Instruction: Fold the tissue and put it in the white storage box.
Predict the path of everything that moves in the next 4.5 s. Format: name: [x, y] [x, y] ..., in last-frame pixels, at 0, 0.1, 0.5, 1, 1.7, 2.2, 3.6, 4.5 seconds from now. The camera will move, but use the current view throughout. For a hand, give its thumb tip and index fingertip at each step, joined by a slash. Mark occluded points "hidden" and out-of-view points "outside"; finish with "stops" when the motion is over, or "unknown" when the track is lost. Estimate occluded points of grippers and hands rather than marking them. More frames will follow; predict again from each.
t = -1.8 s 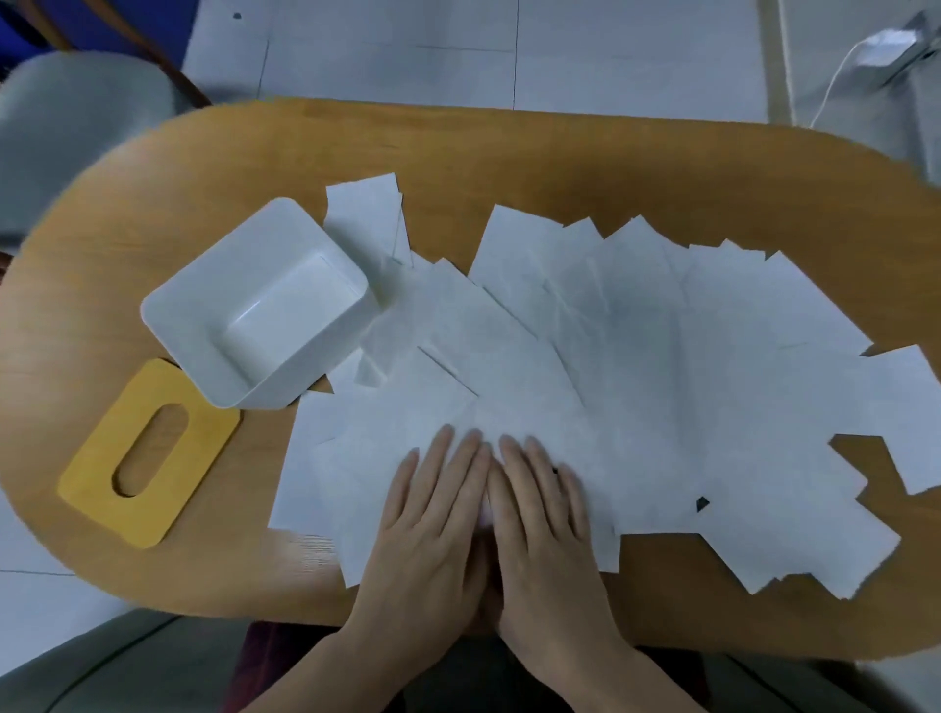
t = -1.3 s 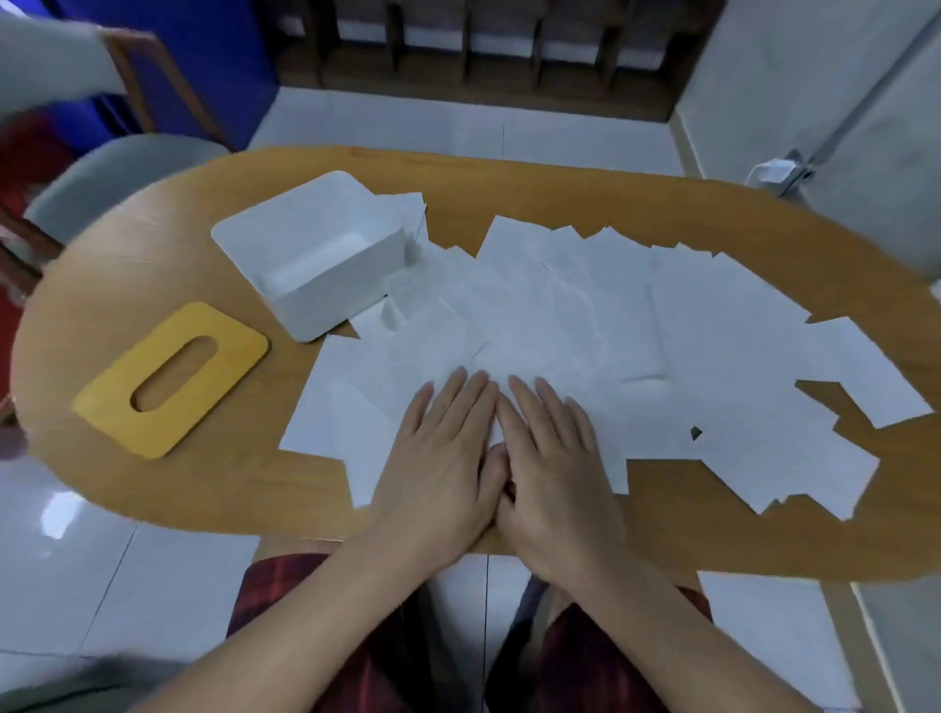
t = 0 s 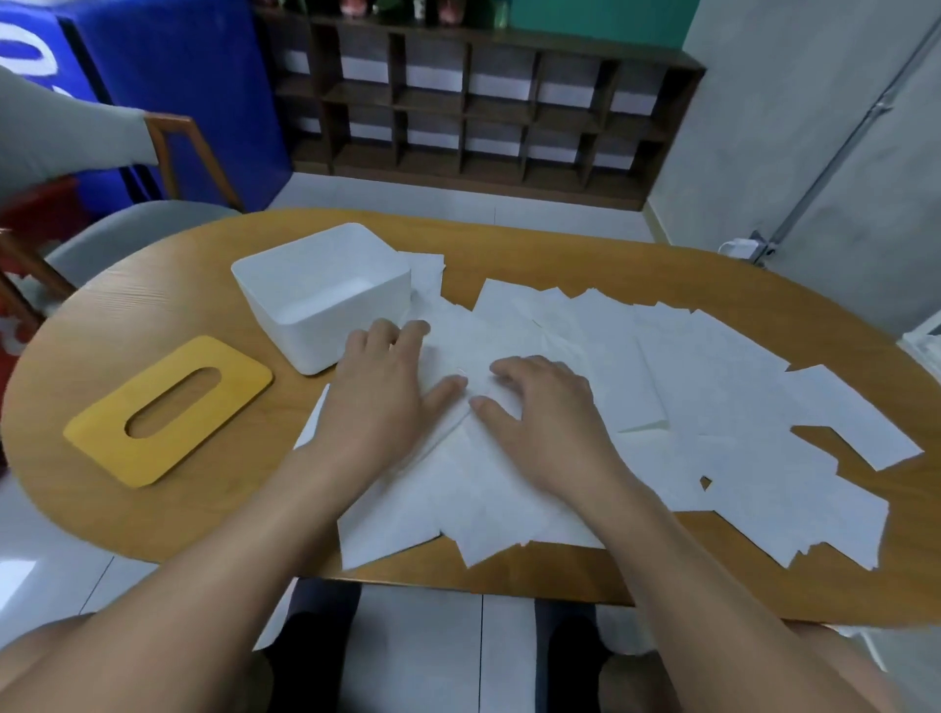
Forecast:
white folded tissue bundle: [462, 368] [454, 371] [456, 386] [477, 419] [510, 479] [525, 478] stops
left hand: [458, 377]/[422, 336] [468, 391]/[415, 349] [457, 391]/[454, 333] [476, 351]/[488, 335] [500, 442]/[492, 415] [510, 410]/[487, 371] [487, 384]/[488, 371] [493, 338]/[503, 308]
right hand: [475, 390]/[492, 368] [468, 392]/[483, 372] [502, 410]/[487, 362] [515, 384]/[504, 388] [536, 453]/[550, 414] [538, 394]/[557, 358] [546, 386]/[560, 371] [561, 354]/[560, 348]

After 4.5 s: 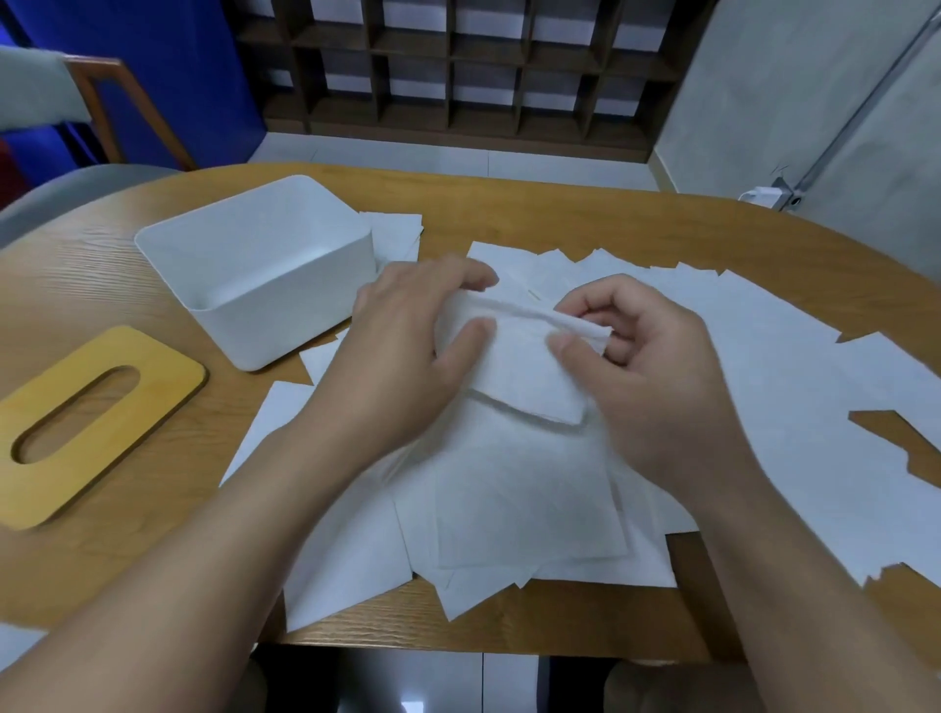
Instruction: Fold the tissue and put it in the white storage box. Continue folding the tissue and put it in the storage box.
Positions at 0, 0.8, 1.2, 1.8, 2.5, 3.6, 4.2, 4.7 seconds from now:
white folded tissue bundle: [526, 504] [535, 504] [531, 506] [502, 363] [500, 376] [315, 208] [235, 251] [238, 263]
left hand: [477, 319]/[489, 278] [509, 488]/[486, 437] [516, 494]/[483, 465] [474, 351]/[463, 343] [466, 391]/[462, 364] [230, 239]/[246, 225] [181, 232]/[197, 247] [191, 231]/[213, 254]
right hand: [567, 338]/[566, 331] [567, 491]/[565, 439] [553, 492]/[540, 441] [542, 370]/[547, 335] [531, 390]/[559, 321] [414, 214]/[419, 185] [306, 233]/[296, 230] [304, 240]/[287, 240]

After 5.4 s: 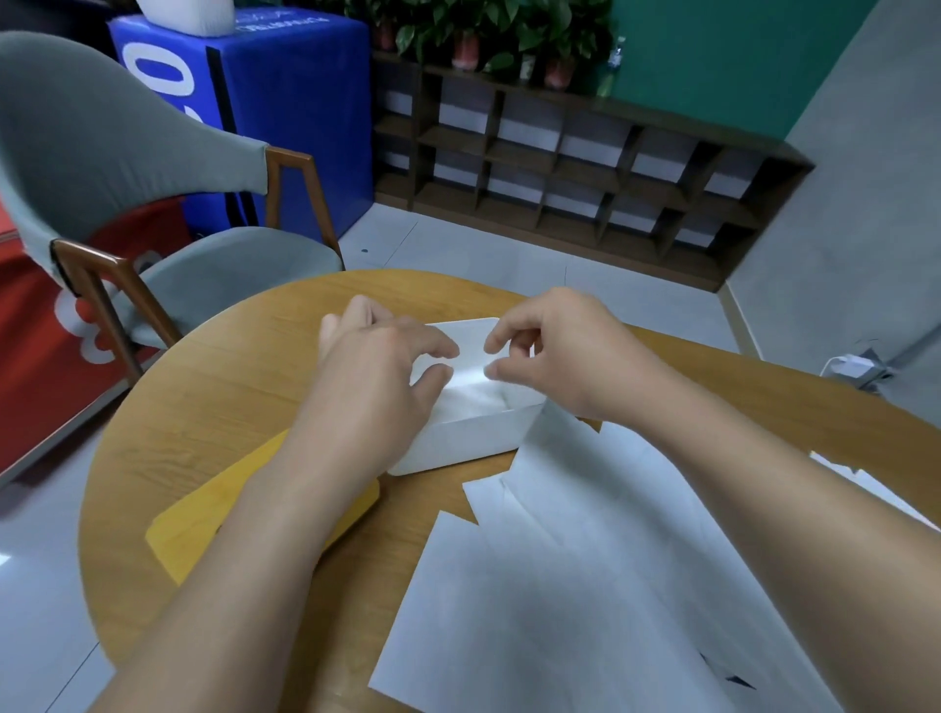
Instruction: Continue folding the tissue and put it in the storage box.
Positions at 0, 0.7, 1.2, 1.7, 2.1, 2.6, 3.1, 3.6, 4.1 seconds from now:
white folded tissue bundle: hidden [570, 570] [589, 580] [690, 606] [749, 650] [737, 668] [746, 690] stops
left hand: [444, 360]/[455, 344] [586, 539]/[603, 518] [560, 512]/[555, 526] [638, 564]/[640, 574] [677, 568]/[672, 546] [640, 568]/[654, 564] [621, 623]/[620, 572] [623, 548]/[637, 559] [671, 558]/[680, 540]
right hand: [490, 363]/[494, 351] [641, 571]/[643, 565] [659, 571]/[661, 569] [691, 571]/[701, 495] [732, 586]/[724, 564] [715, 616]/[709, 584] [689, 611]/[681, 595] [679, 603]/[685, 529] [779, 575]/[774, 586]

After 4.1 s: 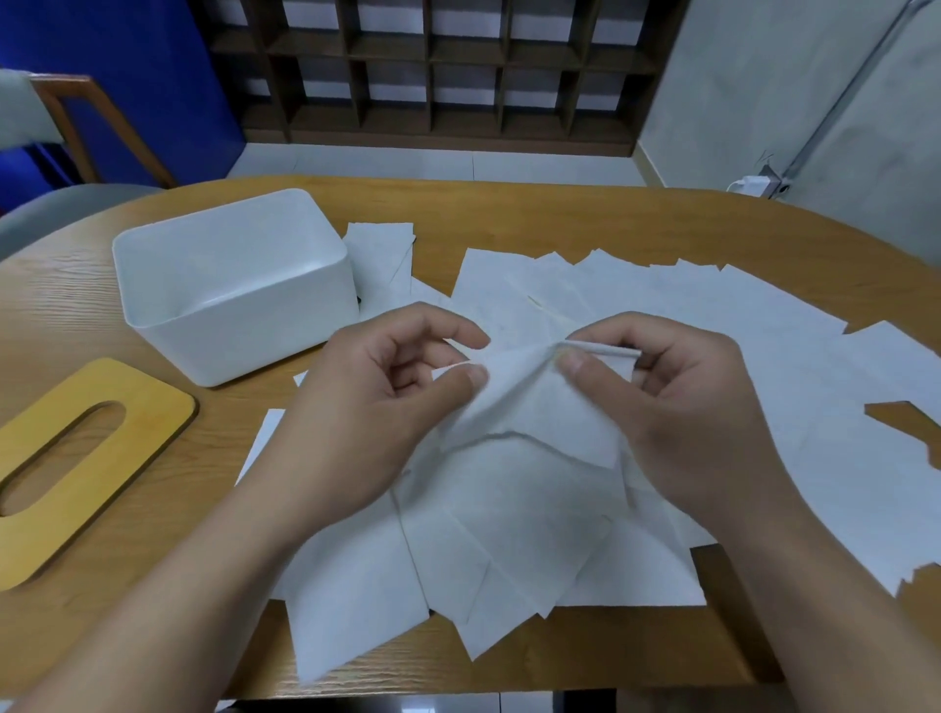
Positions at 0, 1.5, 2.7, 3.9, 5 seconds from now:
white folded tissue bundle: [529, 478] [529, 478] [529, 478] [552, 469] [555, 391]
left hand: [470, 374]/[475, 354] [429, 381]/[417, 381] [470, 375]/[471, 392] [536, 451]/[507, 401] [507, 390]/[519, 364]
right hand: [579, 358]/[573, 370] [532, 429]/[539, 427] [548, 402]/[537, 366] [562, 451]/[558, 394] [579, 377]/[585, 367]

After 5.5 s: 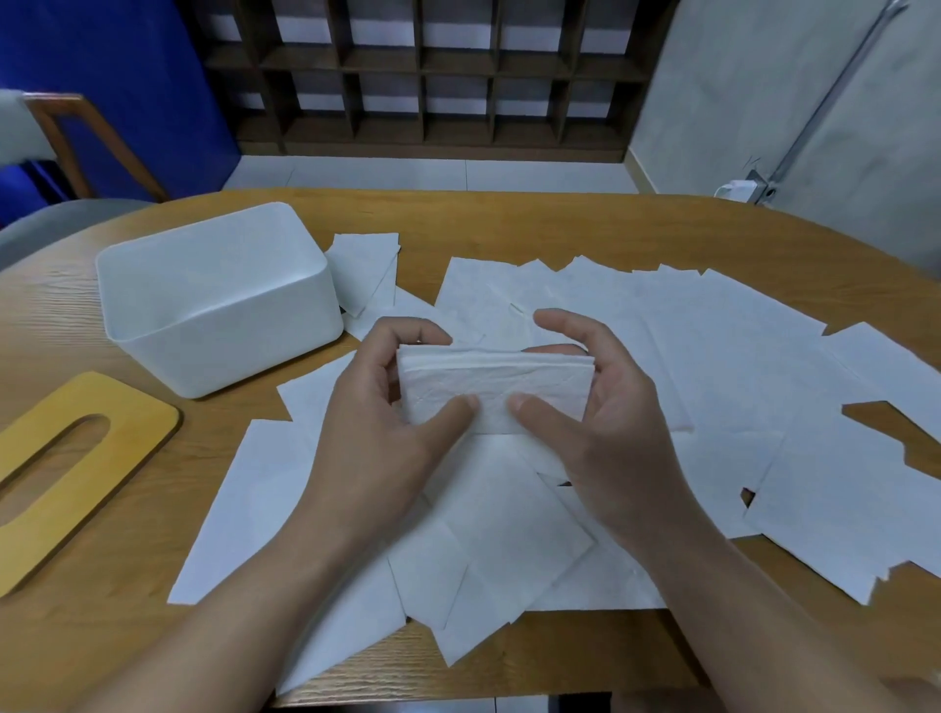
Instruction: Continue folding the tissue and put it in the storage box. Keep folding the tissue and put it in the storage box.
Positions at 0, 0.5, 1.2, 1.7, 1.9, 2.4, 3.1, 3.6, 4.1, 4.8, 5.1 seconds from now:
white folded tissue bundle: [496, 390] [500, 398] [490, 370] [406, 324] [291, 263] [214, 274] [225, 290] [204, 277] [204, 277] hidden hidden
white tissue sheet: [515, 522] [515, 522] [515, 522] [515, 522] [515, 522] [515, 522] [515, 522] [515, 522] [515, 522] [487, 523] [484, 516]
left hand: [469, 401]/[447, 354] [465, 413]/[451, 370] [448, 383]/[394, 287] [350, 352]/[343, 341] [232, 301]/[224, 276] [134, 260]/[156, 276] [148, 262]/[173, 293] [191, 251]/[192, 237] [404, 409]/[416, 394] [403, 423]/[439, 421] [427, 454]/[459, 437]
right hand: [519, 396]/[540, 318] [525, 399]/[545, 341] [552, 359]/[564, 341] [488, 334]/[505, 325] [386, 259]/[397, 246] [273, 226]/[275, 243] [290, 259]/[316, 274] [232, 263]/[230, 231] [438, 394]/[429, 373] [438, 478]/[450, 485] [477, 459]/[478, 481]

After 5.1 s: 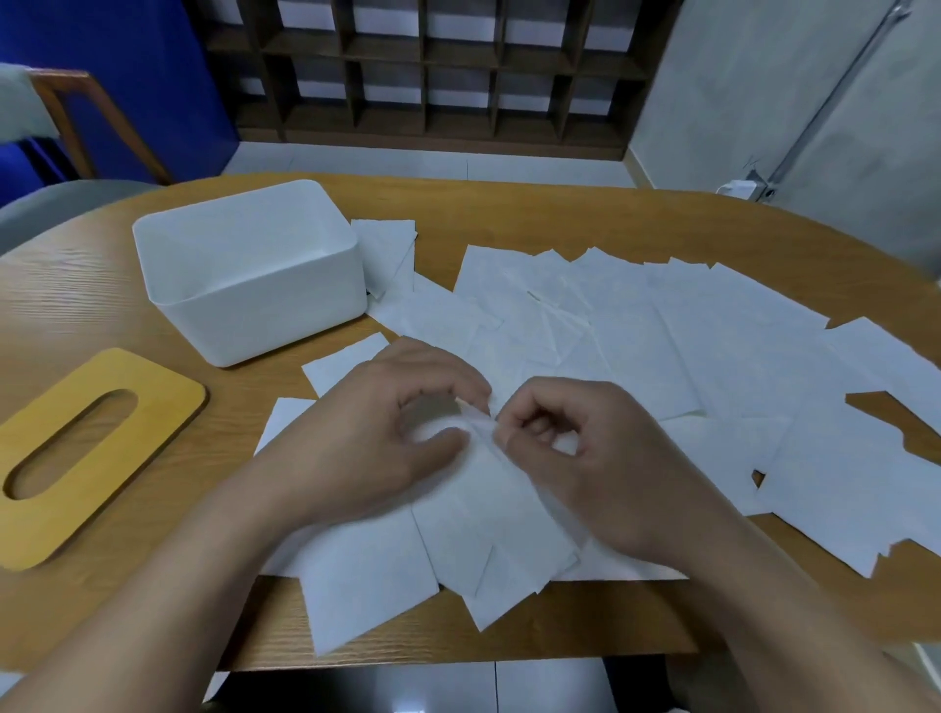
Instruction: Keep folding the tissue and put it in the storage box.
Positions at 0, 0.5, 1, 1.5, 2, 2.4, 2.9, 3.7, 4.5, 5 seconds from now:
white tissue sheet: [507, 492] [515, 402] [538, 408] [544, 404] [518, 403] [518, 403] hidden hidden hidden hidden
white tissue sheet: hidden hidden hidden [449, 397] [437, 401] [466, 394] [533, 386] [531, 380] [531, 380] hidden
white tissue sheet: hidden [456, 517] [456, 517] [456, 517] [456, 517] [456, 517] [456, 517] [456, 517] [453, 520] [511, 440]
left hand: [455, 431]/[489, 414] [448, 332]/[454, 330] [415, 362]/[454, 344] [432, 390]/[458, 354] [415, 395]/[439, 373] [459, 357]/[460, 355] [483, 340]/[485, 331] [478, 350]/[495, 334] [484, 368]/[504, 374] [507, 376]/[496, 405]
right hand: [508, 435]/[510, 455] [614, 324]/[532, 371] [586, 386]/[579, 359] [592, 389]/[587, 345] [526, 418]/[521, 393] [512, 402]/[510, 355] [599, 360]/[591, 350] [495, 443]/[500, 435] [467, 492]/[477, 479] [561, 385]/[565, 374]

